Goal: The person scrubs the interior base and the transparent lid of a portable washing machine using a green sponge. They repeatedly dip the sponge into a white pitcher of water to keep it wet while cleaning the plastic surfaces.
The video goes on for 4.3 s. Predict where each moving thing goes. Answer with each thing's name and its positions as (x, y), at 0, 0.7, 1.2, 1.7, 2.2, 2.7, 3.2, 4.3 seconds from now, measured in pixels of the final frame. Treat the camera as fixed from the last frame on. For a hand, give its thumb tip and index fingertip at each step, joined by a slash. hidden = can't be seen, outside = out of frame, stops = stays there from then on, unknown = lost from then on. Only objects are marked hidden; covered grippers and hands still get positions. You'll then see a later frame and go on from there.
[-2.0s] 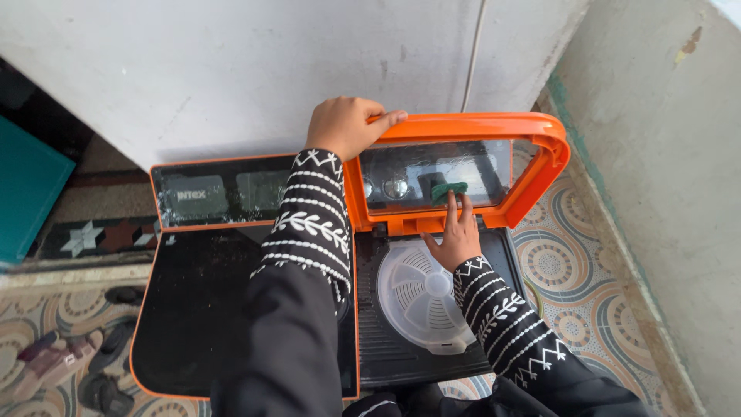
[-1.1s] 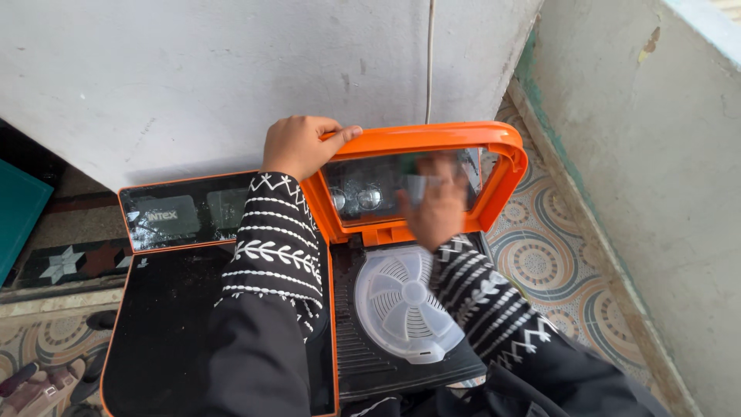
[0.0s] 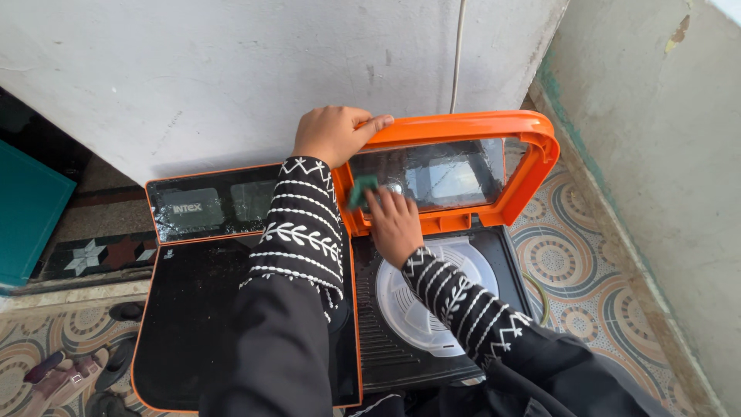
green sponge: (362, 191) (352, 167) (369, 217) (432, 212) (472, 203) (388, 179) (449, 205) (401, 165)
right hand: (373, 224)/(370, 189) (346, 200)/(358, 155) (381, 232)/(373, 216) (441, 223)/(436, 216) (451, 225)/(478, 198) (383, 214)/(386, 179) (434, 238)/(454, 201) (386, 203)/(401, 159)

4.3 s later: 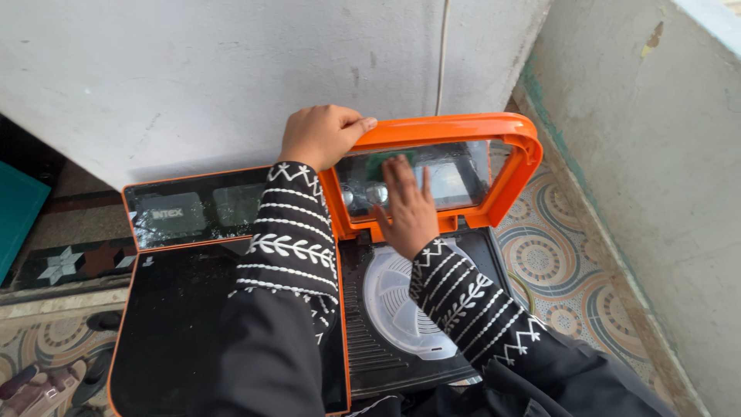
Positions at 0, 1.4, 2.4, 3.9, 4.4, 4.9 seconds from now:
green sponge: (390, 167) (379, 226) (460, 215) (419, 226) (405, 231) (397, 228)
right hand: (375, 205)/(389, 161) (383, 246)/(383, 216) (463, 226)/(463, 209) (419, 232)/(423, 231) (412, 243)/(406, 235) (393, 237)/(393, 233)

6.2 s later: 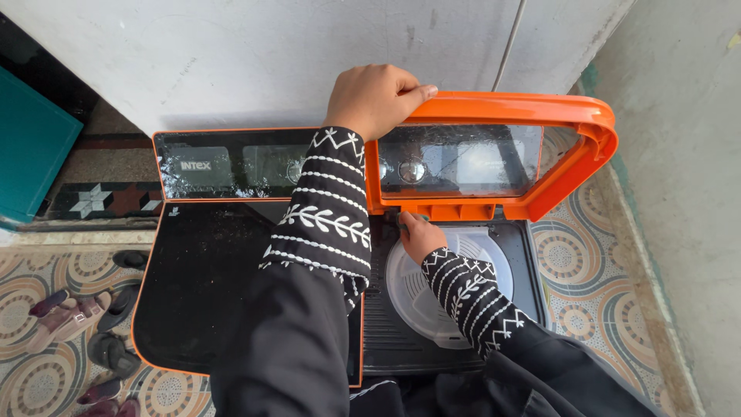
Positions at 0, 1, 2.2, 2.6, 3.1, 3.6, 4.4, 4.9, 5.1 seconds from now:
green sponge: (395, 218) (425, 213) (345, 218) (285, 264) (286, 261) (286, 258) (281, 244) (333, 230) (361, 224)
left hand: (433, 88)/(410, 113) (434, 87)/(409, 114) (298, 142)/(296, 129) (252, 241)/(257, 235) (256, 249)/(265, 245) (258, 247)/(265, 243) (251, 247)/(242, 234) (302, 240)/(300, 242) (306, 246)/(304, 248)
right hand: (403, 231)/(403, 221) (422, 224)/(422, 213) (362, 231)/(353, 219) (300, 264)/(289, 257) (314, 271)/(302, 264) (295, 261)/(282, 250) (269, 248)/(284, 241) (328, 237)/(323, 224) (355, 229)/(357, 223)

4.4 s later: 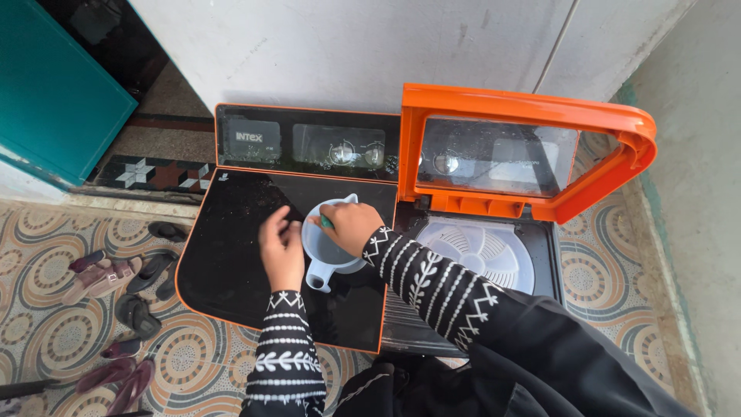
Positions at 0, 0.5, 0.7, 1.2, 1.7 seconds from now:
green sponge: (326, 221) (377, 213) (404, 211) (447, 228) (453, 229)
left hand: (298, 220)/(291, 208) (340, 224)/(337, 227) (341, 232)/(338, 234) (364, 225)/(364, 237) (409, 281)/(406, 277)
right hand: (316, 223)/(329, 219) (372, 218)/(369, 206) (398, 214)/(400, 210) (443, 218)/(441, 222) (450, 220)/(451, 224)

